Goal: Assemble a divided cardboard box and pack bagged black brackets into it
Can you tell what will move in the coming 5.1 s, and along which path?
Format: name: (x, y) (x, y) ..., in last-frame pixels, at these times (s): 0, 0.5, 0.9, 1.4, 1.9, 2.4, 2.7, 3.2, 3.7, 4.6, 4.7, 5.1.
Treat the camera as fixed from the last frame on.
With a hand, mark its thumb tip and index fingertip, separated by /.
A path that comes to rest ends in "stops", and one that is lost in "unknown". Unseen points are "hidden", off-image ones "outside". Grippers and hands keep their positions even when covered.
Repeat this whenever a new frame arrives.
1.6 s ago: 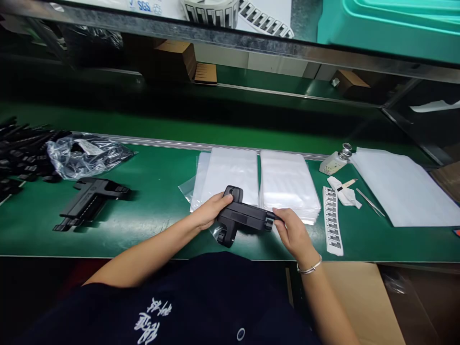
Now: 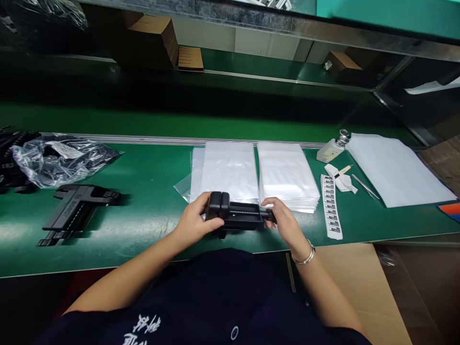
black plastic bracket: (236, 213) (238, 209) (243, 205) (244, 202) (232, 199) (224, 184) (253, 201) (255, 212) (256, 211) (224, 214) (223, 216) (237, 209)
left hand: (225, 219)/(219, 200) (224, 206)/(221, 193) (222, 187)/(229, 189) (226, 191)/(230, 188) (210, 180)/(218, 184) (200, 168)/(215, 176) (237, 194)/(246, 180) (249, 194)/(254, 183) (234, 234)/(240, 189) (216, 182)/(237, 191) (222, 183)/(241, 190) (235, 184)/(238, 193)
right hand: (270, 207)/(261, 207) (278, 212)/(272, 198) (270, 205)/(265, 200) (274, 201)/(270, 199) (266, 202)/(259, 197) (238, 234)/(239, 210) (272, 201)/(271, 193) (268, 205)/(262, 205) (274, 220)/(276, 198) (238, 225)/(240, 208) (232, 230)/(232, 211) (311, 216)/(313, 199)

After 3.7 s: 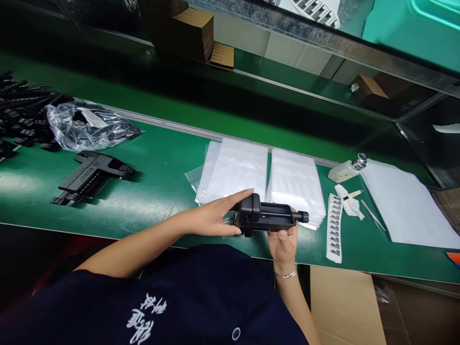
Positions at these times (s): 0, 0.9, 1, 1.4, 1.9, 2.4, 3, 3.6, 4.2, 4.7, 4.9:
black plastic bracket: (264, 216) (232, 212) (231, 213) (244, 210) (247, 199) (246, 199) (246, 199) (243, 206) stops
white strip of barcode labels: (334, 228) (334, 228) (334, 228) (334, 228) (326, 245) (328, 241) (331, 234) stops
small barcode sticker: hidden hidden hidden hidden (324, 273) (319, 262) (324, 249) (278, 215) (247, 211) stops
left hand: (240, 233)/(253, 191) (228, 179)/(246, 192) (234, 181)/(250, 191) (246, 184)/(246, 194) (254, 187)/(252, 179) (326, 265)/(327, 263) (310, 267)/(318, 244) (232, 199)/(239, 187) (235, 202)/(242, 190) (235, 203)/(242, 189) (237, 213)/(245, 209)
right hand: (280, 228)/(285, 207) (245, 226)/(251, 209) (239, 229)/(243, 211) (316, 233)/(321, 216) (335, 276)/(332, 278) (330, 272)/(330, 265) (331, 263)/(329, 253) (286, 214)/(284, 218) (250, 205)/(251, 211) stops

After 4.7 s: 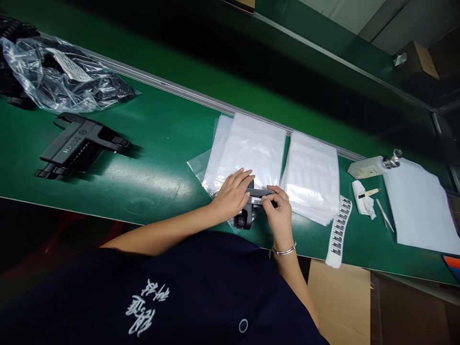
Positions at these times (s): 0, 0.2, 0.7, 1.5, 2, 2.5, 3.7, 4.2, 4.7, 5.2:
black plastic bracket: (252, 199) (253, 199) (259, 203) (286, 203) (325, 218) (322, 214) (292, 218) (299, 229) (305, 239) (251, 208)
clear plastic bag: (208, 180) (208, 180) (208, 180) (208, 180) (219, 201) (213, 183) (192, 168) (187, 161) (194, 156) (203, 169)
small barcode sticker: (257, 201) (258, 201) (266, 204) (279, 208) (307, 215) (304, 211) hidden hidden hidden (252, 204)
left hand: (248, 193)/(256, 179) (250, 205)/(258, 201) (259, 212)/(263, 211) (253, 202)/(259, 186) (224, 238)/(237, 231) (217, 212)/(222, 213) (231, 184)/(229, 189) (229, 190)/(236, 186) (228, 190)/(225, 194) (235, 197)/(239, 197)
right hand: (264, 197)/(263, 205) (264, 197)/(263, 204) (269, 206)/(270, 190) (300, 230)/(332, 233) (319, 237)/(374, 246) (317, 234)/(376, 244) (316, 223)/(335, 209) unknown

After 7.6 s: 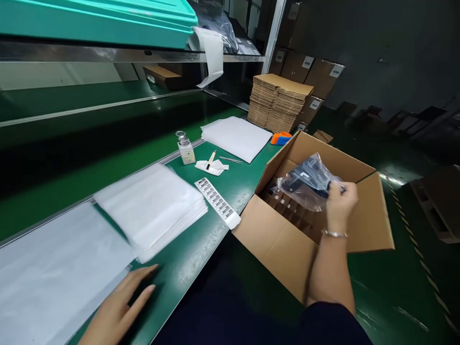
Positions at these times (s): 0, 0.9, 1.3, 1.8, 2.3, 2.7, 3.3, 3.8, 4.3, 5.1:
black plastic bracket: (310, 179) (283, 188) hidden hidden hidden hidden hidden hidden hidden hidden
clear plastic bag: (305, 185) (285, 188) hidden hidden hidden hidden hidden hidden hidden hidden
left hand: (150, 285)/(157, 269) (166, 277)/(171, 264) (169, 269)/(175, 256) unknown
right hand: (331, 183)/(330, 186) (281, 175)/(285, 178) unknown

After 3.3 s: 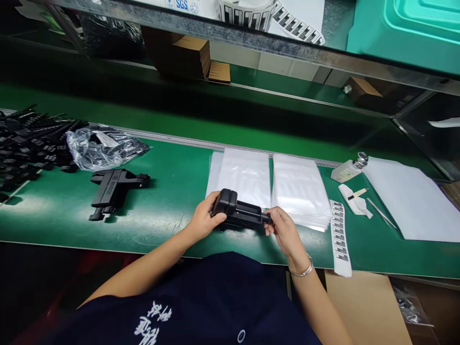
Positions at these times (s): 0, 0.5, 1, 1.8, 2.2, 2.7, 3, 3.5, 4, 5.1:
black plastic bracket: (241, 213) (243, 212) (235, 215) (241, 209) (242, 208) (230, 188) (247, 204) (255, 218) (254, 217) (232, 218)
left hand: (228, 213)/(227, 195) (230, 224)/(236, 204) (224, 223)/(222, 197) (222, 194)/(230, 190) (224, 194)/(232, 191) (207, 173)/(220, 177) (229, 187)/(237, 184) (249, 217)/(255, 187) (248, 227)/(251, 186) (233, 189)/(245, 193)
right hand: (271, 211)/(265, 215) (275, 216)/(277, 205) (273, 219)/(268, 212) (270, 211)/(267, 208) (272, 210)/(270, 205) (238, 241)/(231, 227) (269, 210)/(268, 198) unknown

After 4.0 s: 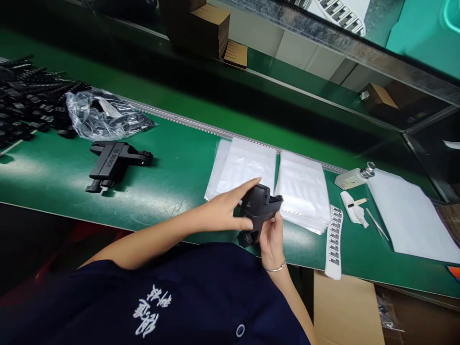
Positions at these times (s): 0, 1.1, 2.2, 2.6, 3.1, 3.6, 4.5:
black plastic bracket: (259, 212) (235, 209) (251, 203) (251, 203) (242, 199) (246, 214) (244, 213)
white strip of barcode labels: (334, 241) (334, 241) (328, 246) (324, 236) stops
small barcode sticker: hidden hidden (326, 264) (325, 270) (322, 245) (250, 216) (250, 216)
left hand: (252, 221)/(260, 181) (239, 181)/(250, 186) (327, 265)/(328, 264) (319, 260)/(327, 254) (237, 185)/(240, 179) (242, 204)/(248, 195) (243, 217)/(251, 214)
right hand: (276, 209)/(267, 204) (237, 228)/(248, 205) (329, 273)/(328, 267) (330, 276)/(326, 275) (329, 247)/(322, 250) (256, 211)/(259, 218) (254, 211)/(257, 219)

